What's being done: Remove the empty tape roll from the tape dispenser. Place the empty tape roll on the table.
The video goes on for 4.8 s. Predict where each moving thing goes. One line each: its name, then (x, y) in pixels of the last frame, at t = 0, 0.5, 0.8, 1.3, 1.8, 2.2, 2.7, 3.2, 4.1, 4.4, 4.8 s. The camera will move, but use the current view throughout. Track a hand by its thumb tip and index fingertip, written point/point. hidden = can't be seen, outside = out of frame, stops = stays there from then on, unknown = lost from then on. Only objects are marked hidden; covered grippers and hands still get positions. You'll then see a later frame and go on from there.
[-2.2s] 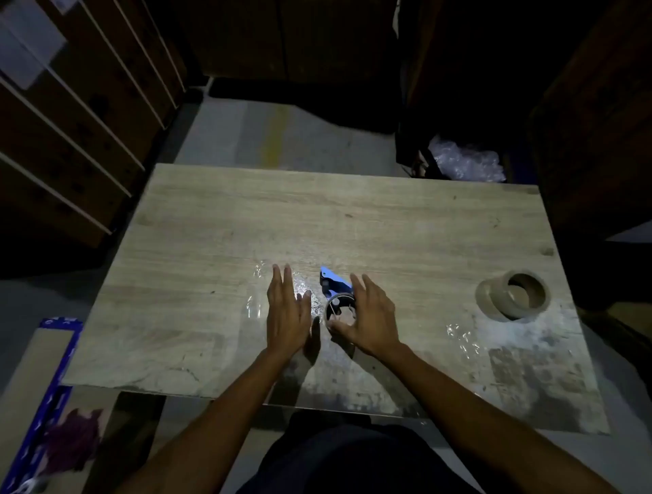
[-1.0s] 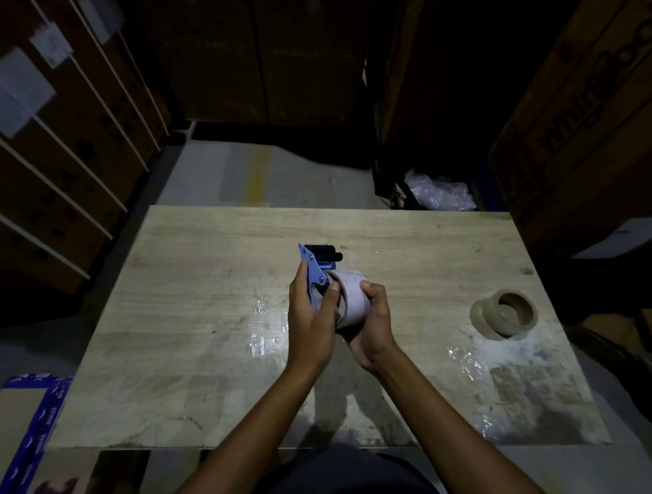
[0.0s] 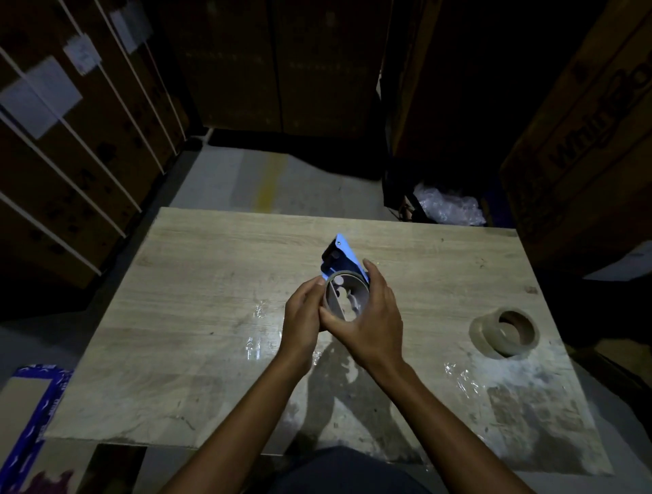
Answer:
blue tape dispenser: (345, 269) (332, 294) (326, 315) (329, 331) (330, 340) (328, 339) (330, 335) (325, 333) (327, 333) (325, 336) (334, 351)
empty cardboard tape roll: (346, 296) (333, 318) (325, 337) (327, 358) (330, 366) (327, 364) (331, 357) (328, 353) (329, 350) (330, 344) (341, 305)
left hand: (325, 281)/(337, 277) (321, 307)/(328, 317) (317, 326)/(323, 332) (324, 341)/(327, 346) (325, 355)/(323, 348) (323, 355)/(316, 343) (322, 355)/(316, 361) (317, 358)/(319, 354) (319, 358)/(319, 346) (321, 349)/(324, 337) (336, 306)/(321, 284)
right hand: (321, 307)/(361, 262) (331, 316)/(348, 287) (341, 327)/(333, 319) (347, 337)/(336, 329) (352, 347)/(343, 331) (352, 344)/(354, 340) (347, 352)/(344, 362) (345, 351)/(343, 358) (344, 349)/(343, 347) (346, 347)/(343, 344) (325, 335)/(365, 276)

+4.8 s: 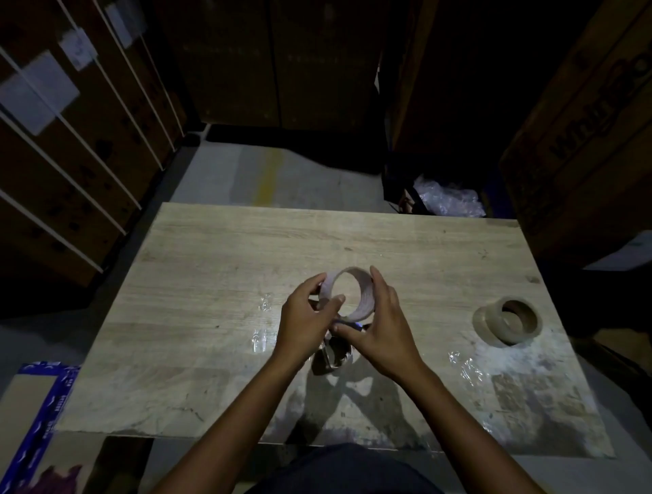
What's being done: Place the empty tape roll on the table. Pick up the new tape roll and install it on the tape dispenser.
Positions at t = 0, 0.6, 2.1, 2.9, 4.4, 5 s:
empty cardboard tape roll: (348, 294) (362, 272) (403, 264) (488, 268) (476, 273) (476, 273)
full clear tape roll: (512, 321) (512, 321) (512, 321) (512, 321) (508, 319) (486, 296)
left hand: (343, 295)/(327, 274) (361, 281)/(340, 239) (386, 250)/(394, 235) (464, 269)/(467, 261) (489, 317)/(495, 307) (463, 300)/(467, 285)
right hand: (333, 324)/(372, 265) (387, 262)/(335, 264) (402, 274)/(398, 253) (470, 266)/(501, 252) (491, 323)/(528, 297) (468, 300)/(506, 274)

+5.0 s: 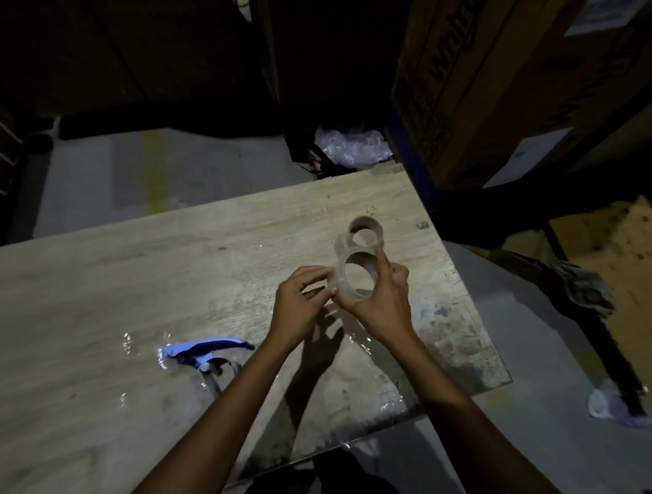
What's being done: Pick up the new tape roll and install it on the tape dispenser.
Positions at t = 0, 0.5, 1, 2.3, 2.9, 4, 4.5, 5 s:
full clear tape roll: (359, 273) (241, 311) (143, 333) (33, 388) (75, 381) (153, 401) (165, 400) (168, 393)
left hand: (331, 289)/(333, 269) (184, 333)/(180, 309) (62, 361)/(78, 350) outside outside (118, 400)/(128, 385) (137, 388)/(149, 386) (150, 401)/(158, 386)
right hand: (330, 291)/(370, 245) (192, 362)/(278, 264) (72, 413)/(164, 284) (15, 392)/(63, 324) (109, 357)/(103, 347) (94, 463)/(160, 363) (225, 356)/(223, 347) (223, 344)/(222, 346)

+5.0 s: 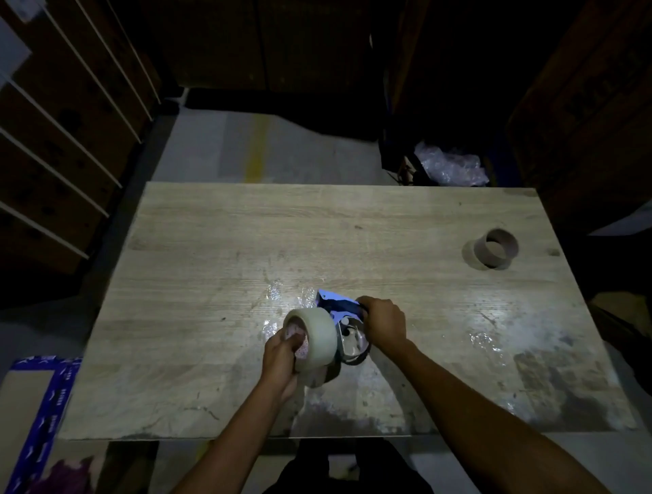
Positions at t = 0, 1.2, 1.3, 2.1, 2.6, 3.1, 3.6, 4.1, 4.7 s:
blue tape dispenser: (344, 318) (526, 268) (528, 269) (527, 266) (529, 288) (520, 302) (504, 296) (489, 274) (478, 270)
full clear tape roll: (311, 338) (387, 293) (384, 292) (415, 293) (413, 303) (414, 313) (417, 313) (413, 301) (401, 300)
left hand: (303, 339)/(308, 328) (414, 287)/(413, 274) (402, 275)/(411, 272) (395, 288)/(410, 272) (403, 302)/(406, 287) (401, 308)/(402, 294) (404, 303)/(412, 296) (422, 289)/(423, 284) (414, 266)/(403, 275)
right hand: (363, 309)/(359, 312) (452, 267)/(442, 267) (453, 266)/(443, 264) (435, 262)/(432, 262) (436, 287)/(432, 265) (423, 264)/(423, 265) (419, 259)/(429, 277) (424, 259)/(420, 260) (415, 262)/(411, 255)

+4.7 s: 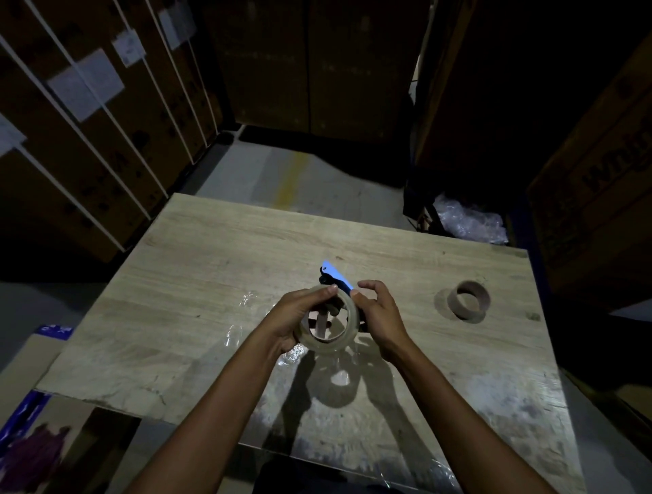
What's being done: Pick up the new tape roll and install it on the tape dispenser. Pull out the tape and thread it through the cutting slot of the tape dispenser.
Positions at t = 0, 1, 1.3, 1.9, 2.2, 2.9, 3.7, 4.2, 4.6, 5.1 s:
blue tape dispenser: (338, 284) (333, 288) (336, 292) (329, 288) (316, 267) (288, 262) (261, 268) (261, 318) (258, 326) (261, 328)
full clear tape roll: (328, 319) (325, 322) (331, 324) (320, 323) (306, 299) (275, 297) (258, 288) (255, 345) (253, 354) (257, 358)
left hand: (338, 288)/(341, 300) (309, 290)/(320, 305) (308, 305)/(316, 309) (323, 328)/(313, 294) (314, 320)/(304, 275) (282, 317)/(271, 263) (260, 302)/(259, 274) (259, 337)/(264, 316) (248, 325)/(255, 327) (261, 332)/(262, 332)
right hand: (354, 289)/(355, 284) (352, 294)/(342, 298) (358, 303)/(345, 303) (341, 308)/(333, 311) (331, 285)/(330, 280) (286, 271)/(289, 273) (246, 292)/(260, 285) (263, 342)/(262, 335) (259, 335)/(263, 339) (276, 321)/(278, 327)

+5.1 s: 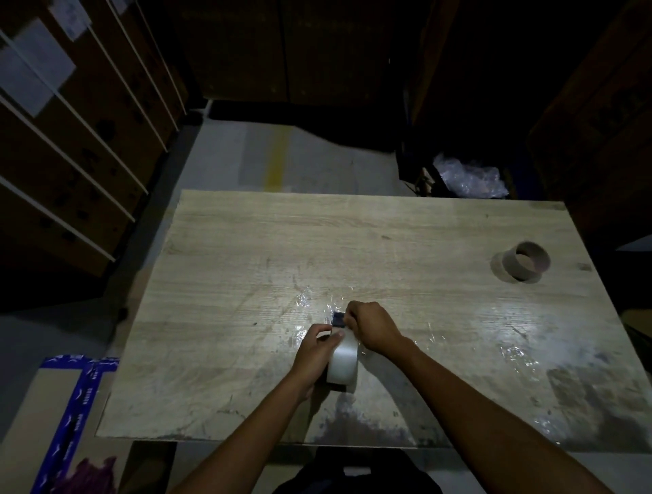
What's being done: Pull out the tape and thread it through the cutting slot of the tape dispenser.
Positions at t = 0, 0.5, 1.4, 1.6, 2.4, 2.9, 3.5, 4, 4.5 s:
blue tape dispenser: (337, 326) (337, 323) (340, 325) (337, 326) (341, 298) (356, 291) (373, 271) (411, 255) (433, 248)
full clear tape roll: (342, 359) (342, 355) (349, 357) (345, 358) (354, 338) (359, 338) (371, 320) (412, 311) (435, 302)
left hand: (340, 331)/(337, 330) (338, 322)/(344, 330) (331, 315)/(351, 319) (331, 307)/(346, 325) (324, 263)/(360, 283) (327, 250)/(375, 269) (342, 224)/(396, 244) (402, 210)/(428, 237) (438, 205)/(440, 212)
right hand: (350, 316)/(352, 321) (349, 315)/(353, 321) (352, 320)/(349, 326) (353, 318)/(351, 326) (356, 278)/(354, 282) (369, 238)/(367, 248) (383, 207)/(386, 219) (410, 212)/(407, 221) (437, 217)/(442, 207)

